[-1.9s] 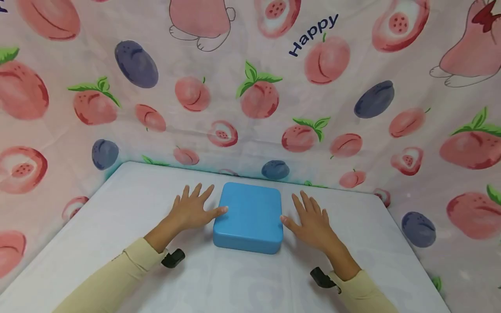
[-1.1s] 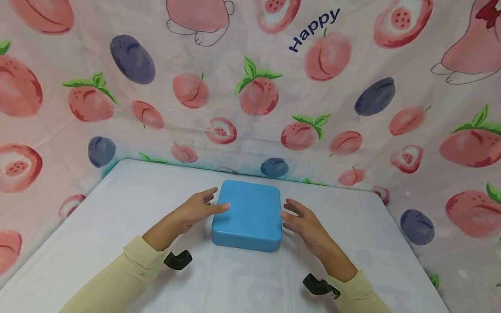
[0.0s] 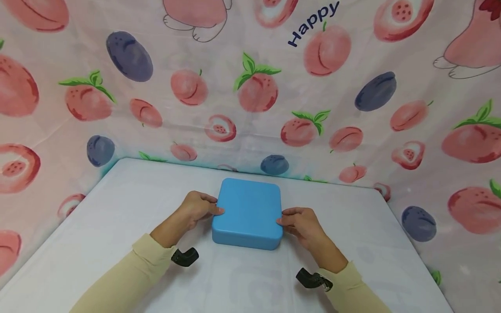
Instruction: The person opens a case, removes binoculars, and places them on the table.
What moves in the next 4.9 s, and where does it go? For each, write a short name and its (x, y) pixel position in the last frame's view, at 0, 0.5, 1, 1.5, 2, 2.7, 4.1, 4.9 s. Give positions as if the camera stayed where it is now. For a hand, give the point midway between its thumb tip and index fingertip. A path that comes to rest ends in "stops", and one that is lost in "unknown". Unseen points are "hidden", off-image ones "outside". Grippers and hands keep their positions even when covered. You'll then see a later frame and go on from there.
blue square case lid: (248, 208) (249, 207) (249, 207) (250, 205) (252, 203) (251, 199) (247, 190) (228, 183)
left hand: (222, 205) (223, 206) (224, 205) (225, 204) (226, 201) (226, 194) (220, 183) (198, 177)
right hand: (280, 216) (280, 219) (280, 216) (280, 215) (280, 215) (281, 207) (280, 196) (261, 190)

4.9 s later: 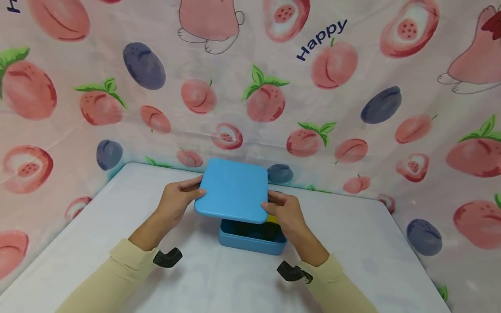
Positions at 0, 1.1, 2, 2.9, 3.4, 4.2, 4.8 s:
blue square case lid: (233, 190) (200, 186) (184, 189) (172, 191) (167, 193) (158, 197) (160, 199)
left hand: (205, 183) (172, 180) (158, 182) (145, 186) (141, 189) (134, 191) (133, 193)
right hand: (266, 197) (233, 194) (219, 195) (206, 197) (201, 197) (193, 203) (192, 204)

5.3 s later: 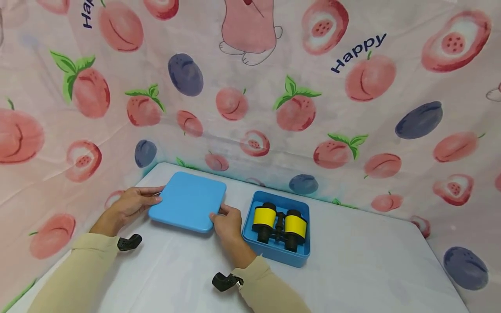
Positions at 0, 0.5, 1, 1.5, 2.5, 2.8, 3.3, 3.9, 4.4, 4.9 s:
left hand: (166, 193) (168, 195) (170, 196) (169, 197) (203, 192) (222, 193) (248, 198) (255, 209) stops
right hand: (218, 208) (218, 210) (217, 212) (218, 211) (228, 201) (247, 204) (281, 211) (290, 219) (278, 225) (275, 225)

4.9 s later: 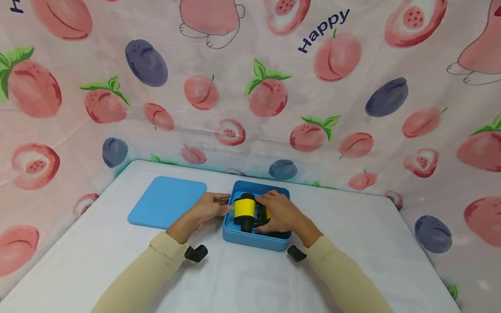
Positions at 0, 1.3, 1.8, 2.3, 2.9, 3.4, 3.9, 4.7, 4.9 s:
yellow and black binoculars: (259, 214) (263, 206) (268, 202) (275, 202) (282, 201) (289, 202) (294, 202) (302, 202) (303, 201)
right hand: (256, 214) (260, 205) (264, 202) (271, 202) (279, 202) (285, 201) (291, 201) (297, 203) (299, 202)

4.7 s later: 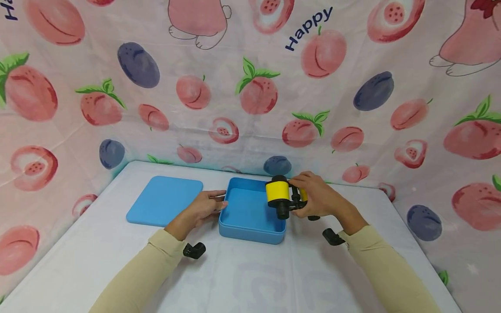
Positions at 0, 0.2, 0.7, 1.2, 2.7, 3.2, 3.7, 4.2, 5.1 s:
yellow and black binoculars: (294, 197) (296, 195) (304, 195) (309, 194) (320, 192) (318, 196) (318, 201) (320, 202) (320, 207)
right hand: (290, 197) (292, 196) (300, 195) (306, 195) (316, 192) (314, 197) (314, 201) (317, 203) (316, 208)

